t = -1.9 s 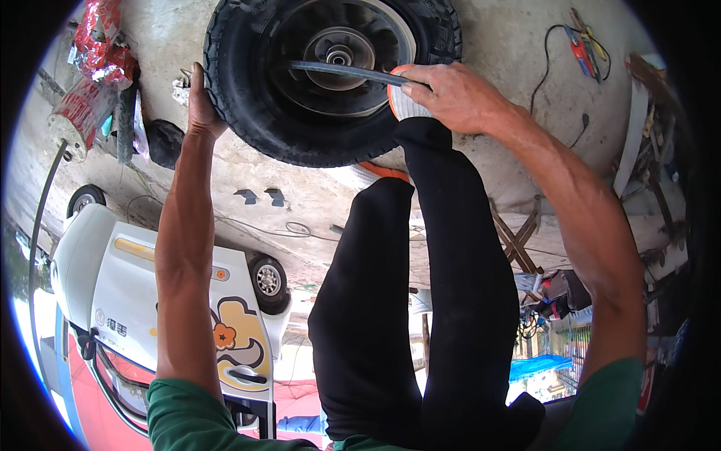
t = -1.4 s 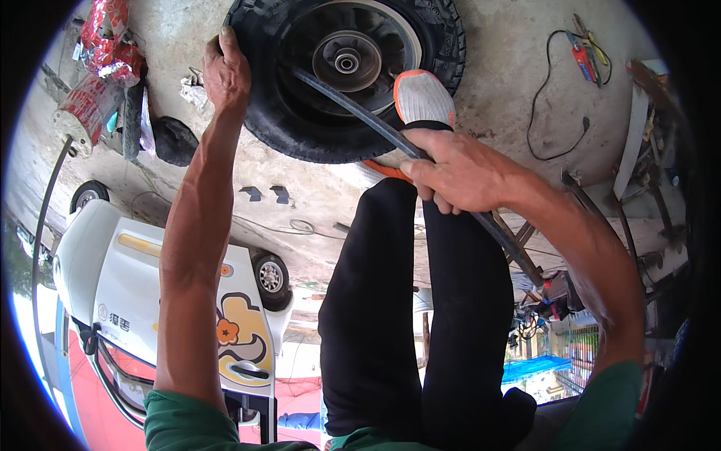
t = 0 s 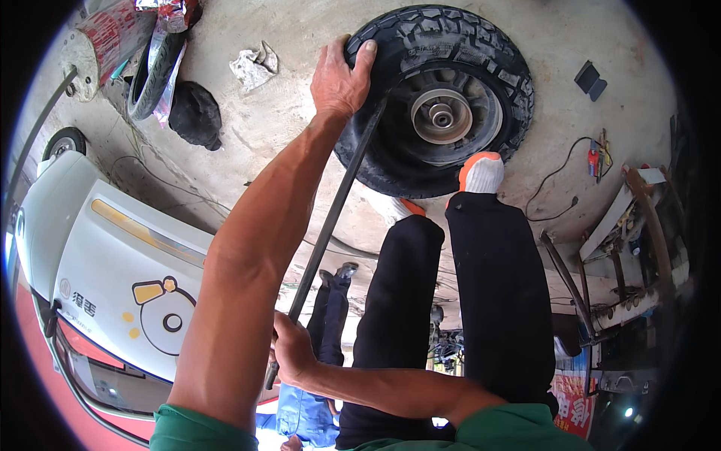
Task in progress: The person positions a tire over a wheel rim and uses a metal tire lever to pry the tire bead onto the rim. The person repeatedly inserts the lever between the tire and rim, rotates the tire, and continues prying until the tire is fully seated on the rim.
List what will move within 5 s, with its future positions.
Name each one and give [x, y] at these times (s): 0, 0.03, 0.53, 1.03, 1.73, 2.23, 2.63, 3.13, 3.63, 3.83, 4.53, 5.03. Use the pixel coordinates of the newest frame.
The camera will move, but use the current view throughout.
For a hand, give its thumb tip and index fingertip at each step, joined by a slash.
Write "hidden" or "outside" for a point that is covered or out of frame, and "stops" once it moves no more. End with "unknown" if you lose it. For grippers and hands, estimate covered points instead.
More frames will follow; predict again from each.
black rubber tire: [431, 103] [428, 101] [427, 102] [420, 110] [428, 136] [428, 136] [428, 136] [428, 136] [436, 108] [436, 106] [441, 103] [445, 103]
long metal tire lever: [330, 225] [326, 222] [325, 200] [295, 212] [277, 193] [261, 153] [261, 130] [265, 138] [285, 150] [280, 119] [316, 177] [368, 262]
left hand: [372, 44]/[344, 37] [370, 44]/[343, 37] [366, 46]/[342, 41] [352, 73]/[321, 67] [214, 299]/[203, 292] [167, 232]/[163, 234] [172, 199]/[172, 200] [189, 198]/[184, 203] [228, 176]/[220, 180] [236, 139]/[229, 141] [299, 213]/[287, 216] [339, 340]/[331, 349]
right hand: [268, 310]/[266, 331] [264, 306]/[264, 326] [249, 298]/[237, 305] [229, 273]/[217, 280] [205, 253]/[198, 259] [191, 210]/[191, 213] [256, 173]/[252, 176] [339, 69]/[343, 35] [367, 49]/[378, 27] [363, 46]/[376, 25] stops

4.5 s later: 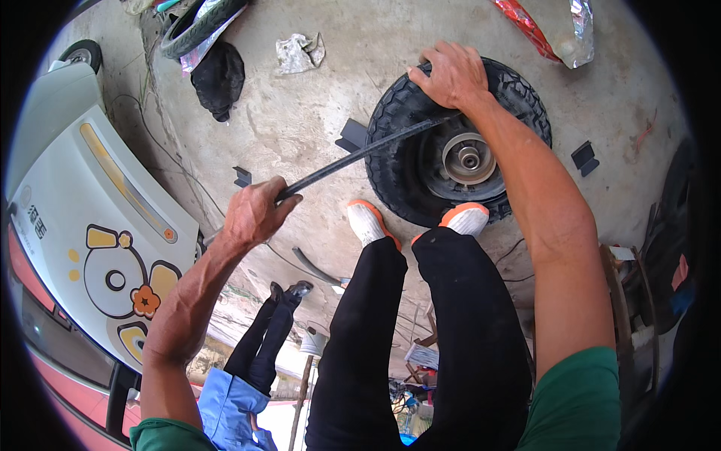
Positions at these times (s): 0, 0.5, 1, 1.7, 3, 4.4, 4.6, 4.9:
black rubber tire: [458, 141] [459, 143] [461, 148] [503, 180] [467, 148] stops
long metal tire lever: [324, 171] [348, 272] [341, 147] [545, 209] [494, 195] [481, 184] stops
left hand: [297, 200]/[282, 200] [299, 344]/[286, 352] [335, 207]/[352, 221] [493, 214]/[487, 176] [427, 124]/[397, 68] [422, 118]/[395, 69] [420, 106]/[402, 75] [414, 101]/[406, 81]
right hand: [412, 70]/[426, 53] [414, 72]/[428, 54] [422, 58]/[431, 40] [521, 326]/[532, 297] [544, 244]/[546, 240] [534, 229]/[546, 243] [534, 221]/[546, 234] [536, 222]/[548, 235]

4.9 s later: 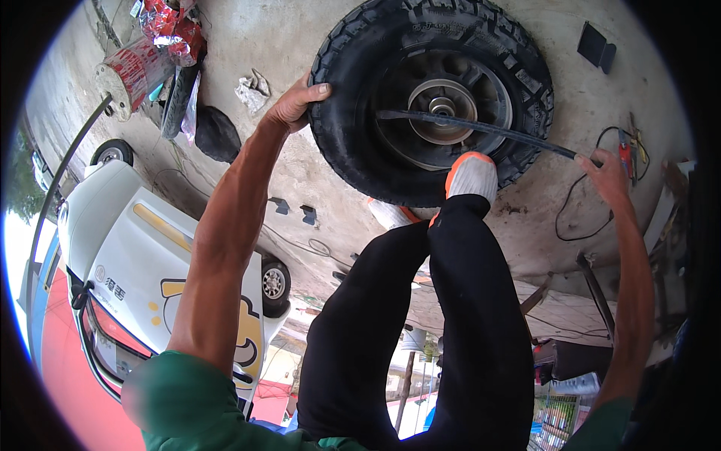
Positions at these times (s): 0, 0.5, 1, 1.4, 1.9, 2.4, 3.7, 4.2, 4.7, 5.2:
black rubber tire: [430, 100] [428, 99] [437, 97] [439, 99] [441, 101] [442, 102] [422, 113] stops
long metal tire lever: [491, 129] [488, 133] [480, 234] [344, 277] [279, 212] [296, 207] [296, 232] [278, 303] [356, 276] [453, 274]
left hand: [327, 88]/[340, 66] [339, 93]/[328, 54] [369, 19]/[342, 20] [370, 23]/[346, 23] [375, 29]/[360, 27] [372, 28]/[360, 26] [356, 163]/[330, 128] [309, 268]/[311, 272] [369, 264]/[369, 276] [399, 320]/[403, 305]
right hand: [576, 156]/[598, 170] [570, 169]/[595, 184] [524, 322]/[525, 339] [308, 348]/[293, 370] [189, 275]/[188, 285] [221, 259]/[216, 274] [257, 255]/[257, 259] [280, 319]/[287, 308] [351, 352]/[347, 356] [488, 318]/[479, 310]

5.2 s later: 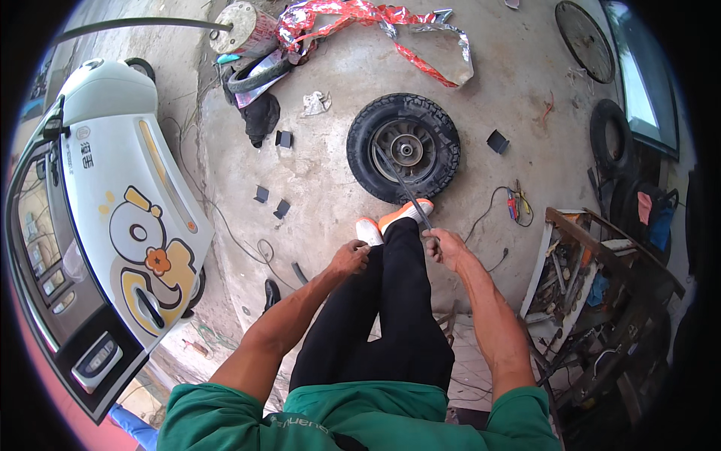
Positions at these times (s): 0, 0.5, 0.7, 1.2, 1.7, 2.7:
long metal tire lever: [413, 200] [407, 191] [408, 182] [408, 176] [408, 180] [439, 199]
left hand: [366, 247]/[365, 247] [310, 301]/[312, 302] [332, 315]/[335, 315] [374, 342]/[378, 340] [364, 352]/[369, 349] [398, 300]/[402, 299]
right hand: [430, 229]/[422, 235] [417, 221]/[424, 226] [425, 211]/[434, 215] [422, 197]/[436, 197] [426, 206]/[438, 205] [460, 234]/[464, 237]

